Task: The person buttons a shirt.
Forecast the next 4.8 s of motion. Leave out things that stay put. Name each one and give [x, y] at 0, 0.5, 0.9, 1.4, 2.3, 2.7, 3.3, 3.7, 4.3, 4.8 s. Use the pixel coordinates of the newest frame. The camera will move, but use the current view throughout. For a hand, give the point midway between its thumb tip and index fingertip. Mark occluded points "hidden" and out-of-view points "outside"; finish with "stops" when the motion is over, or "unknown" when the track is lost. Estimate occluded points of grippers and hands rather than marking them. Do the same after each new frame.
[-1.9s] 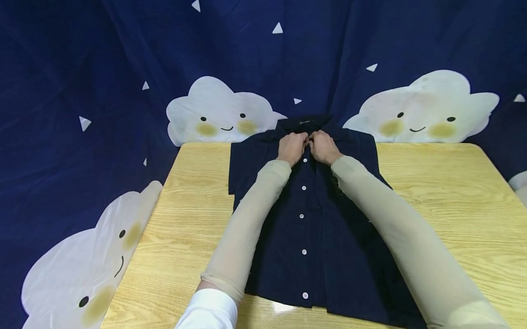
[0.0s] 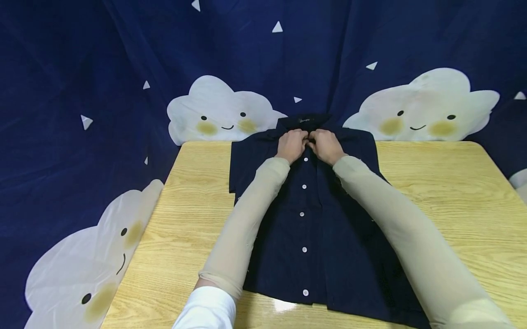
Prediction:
left hand: [308, 141] [308, 142] [308, 140] [308, 139] [309, 140] [308, 139] [301, 144] [299, 141] [299, 146] [302, 158]
right hand: [311, 142] [311, 142] [312, 141] [313, 139] [313, 141] [312, 142] [312, 146] [312, 146] [312, 150] [315, 152]

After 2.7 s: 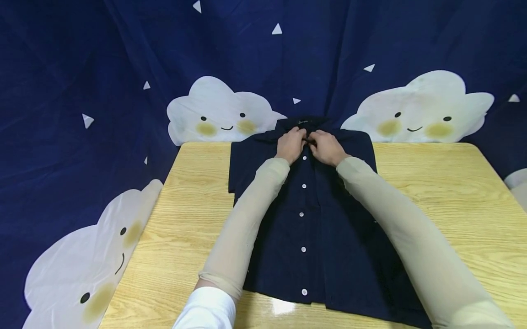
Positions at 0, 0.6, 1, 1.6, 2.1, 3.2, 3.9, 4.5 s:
left hand: [307, 140] [300, 144] [298, 142] [298, 147] [301, 159] [305, 163] stops
right hand: [311, 143] [311, 146] [311, 147] [311, 151] [314, 153] [315, 166] [313, 162] [309, 159]

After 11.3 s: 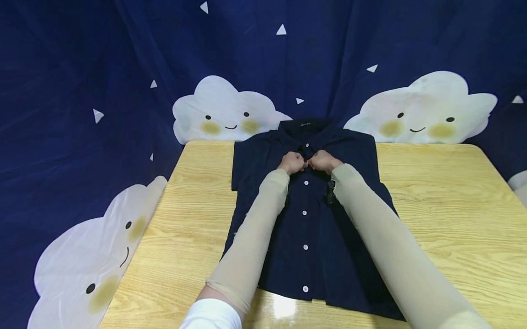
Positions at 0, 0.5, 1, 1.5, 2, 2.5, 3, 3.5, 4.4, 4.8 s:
left hand: [306, 164] [307, 162] [308, 157] [304, 157] [304, 157] [304, 162] [306, 170] [304, 181] [309, 186] [310, 188]
right hand: [312, 165] [313, 164] [311, 164] [312, 158] [311, 151] [315, 155] [316, 162] [319, 177] [316, 190] [318, 188]

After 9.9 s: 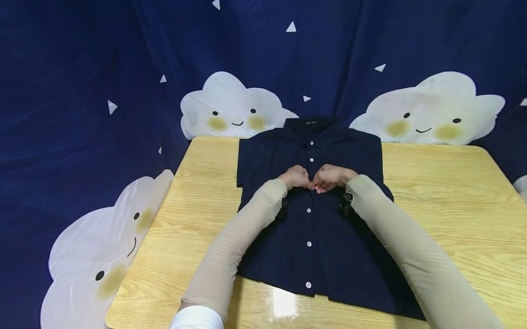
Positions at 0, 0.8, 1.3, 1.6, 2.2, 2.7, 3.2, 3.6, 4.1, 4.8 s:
left hand: [311, 184] [311, 186] [311, 186] [311, 186] [310, 187] [310, 186] [310, 185] [309, 186] [307, 194] [311, 213]
right hand: [316, 186] [315, 187] [316, 187] [317, 187] [316, 187] [316, 188] [317, 188] [317, 188] [317, 190] [321, 203]

